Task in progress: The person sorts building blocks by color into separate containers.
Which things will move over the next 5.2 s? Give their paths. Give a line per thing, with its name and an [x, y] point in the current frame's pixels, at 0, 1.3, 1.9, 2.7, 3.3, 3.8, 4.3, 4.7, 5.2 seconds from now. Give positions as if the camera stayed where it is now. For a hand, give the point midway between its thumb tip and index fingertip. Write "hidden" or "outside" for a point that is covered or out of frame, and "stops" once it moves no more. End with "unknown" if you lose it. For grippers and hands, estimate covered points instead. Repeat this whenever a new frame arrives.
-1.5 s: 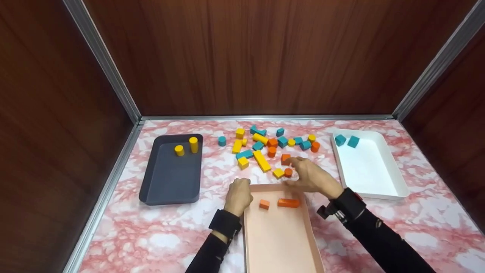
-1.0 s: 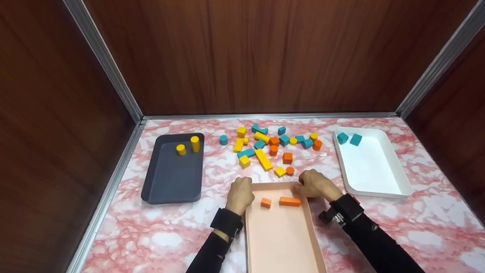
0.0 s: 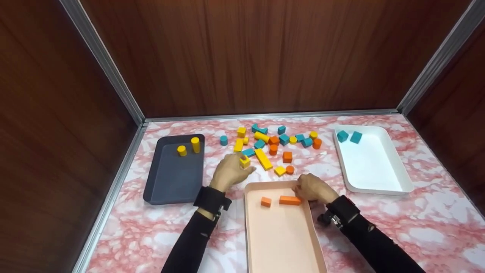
yellow cube: [245, 162] hidden [223, 144] hidden hidden hidden hidden [167, 152] [167, 152]
left hand: [255, 163] [252, 161] [228, 142] [174, 140] [174, 149] [175, 148] [182, 128] [227, 122] [249, 136]

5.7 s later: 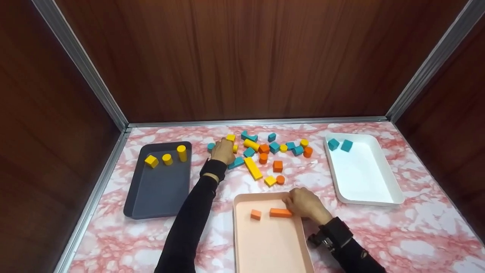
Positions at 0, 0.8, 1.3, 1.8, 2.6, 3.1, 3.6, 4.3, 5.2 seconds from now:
short yellow rectangular block: hidden hidden [200, 137] [182, 155] [185, 167] [184, 169] [181, 173] stops
left hand: [237, 150] [231, 143] [207, 137] [188, 153] [188, 166] [189, 168] [189, 150] [222, 138] [222, 147]

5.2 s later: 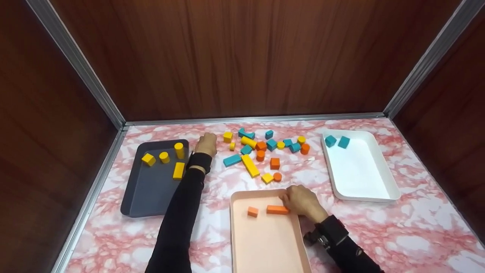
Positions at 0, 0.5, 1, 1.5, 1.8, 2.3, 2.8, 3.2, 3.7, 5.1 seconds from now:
teal cylinder: [213, 143] [216, 142] [227, 146] [260, 168] [264, 175] [289, 156] [337, 128] [357, 132] [356, 144] hidden
left hand: [219, 144] [222, 141] [236, 141] [265, 165] [271, 172] [241, 185] [239, 192] stops
right hand: [288, 197] [289, 197] [286, 181] [268, 161] [269, 167] [291, 152] [338, 124] [356, 129] [358, 141] [331, 131]

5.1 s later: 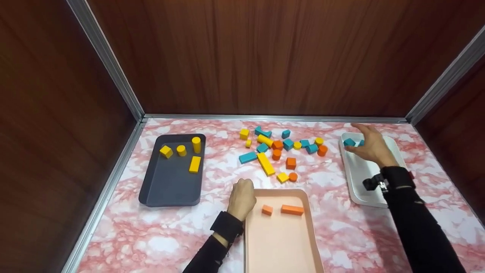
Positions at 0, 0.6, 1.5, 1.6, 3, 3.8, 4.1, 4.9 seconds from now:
orange cylinder: [322, 150] [322, 150] [331, 146] [328, 147] [255, 217] stops
right hand: [351, 134] [320, 150] [328, 146] [324, 146] [255, 216] [256, 216] [262, 198] [290, 159]

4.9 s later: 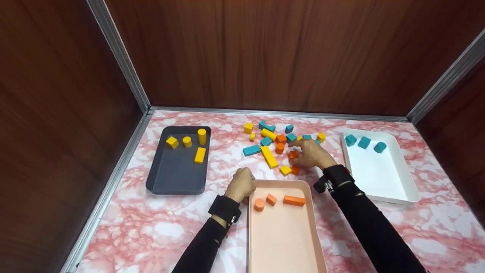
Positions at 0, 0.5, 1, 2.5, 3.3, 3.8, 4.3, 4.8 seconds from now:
orange cube: [293, 155] [293, 156] [296, 154] [294, 212] [295, 219] stops
right hand: [293, 152] [292, 156] [296, 154] [293, 213] [295, 217] [288, 218] [275, 158] [271, 153]

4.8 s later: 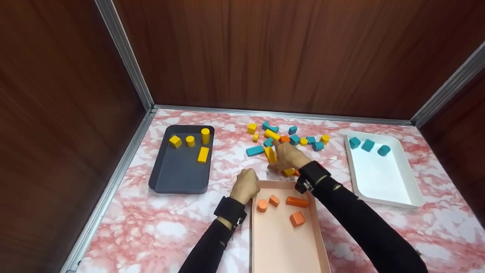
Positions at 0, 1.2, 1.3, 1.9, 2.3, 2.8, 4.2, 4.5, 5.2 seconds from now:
long yellow rectangular block: [271, 156] [282, 152] [288, 149] [290, 164] [288, 167] [257, 150] [190, 158] stops
left hand: [260, 182] [261, 184] [261, 182] [293, 165] [293, 166] [260, 145] [195, 152] [197, 152] [208, 122]
right hand: [274, 154] [287, 152] [293, 150] [294, 167] [293, 171] [309, 171] [309, 190] stops

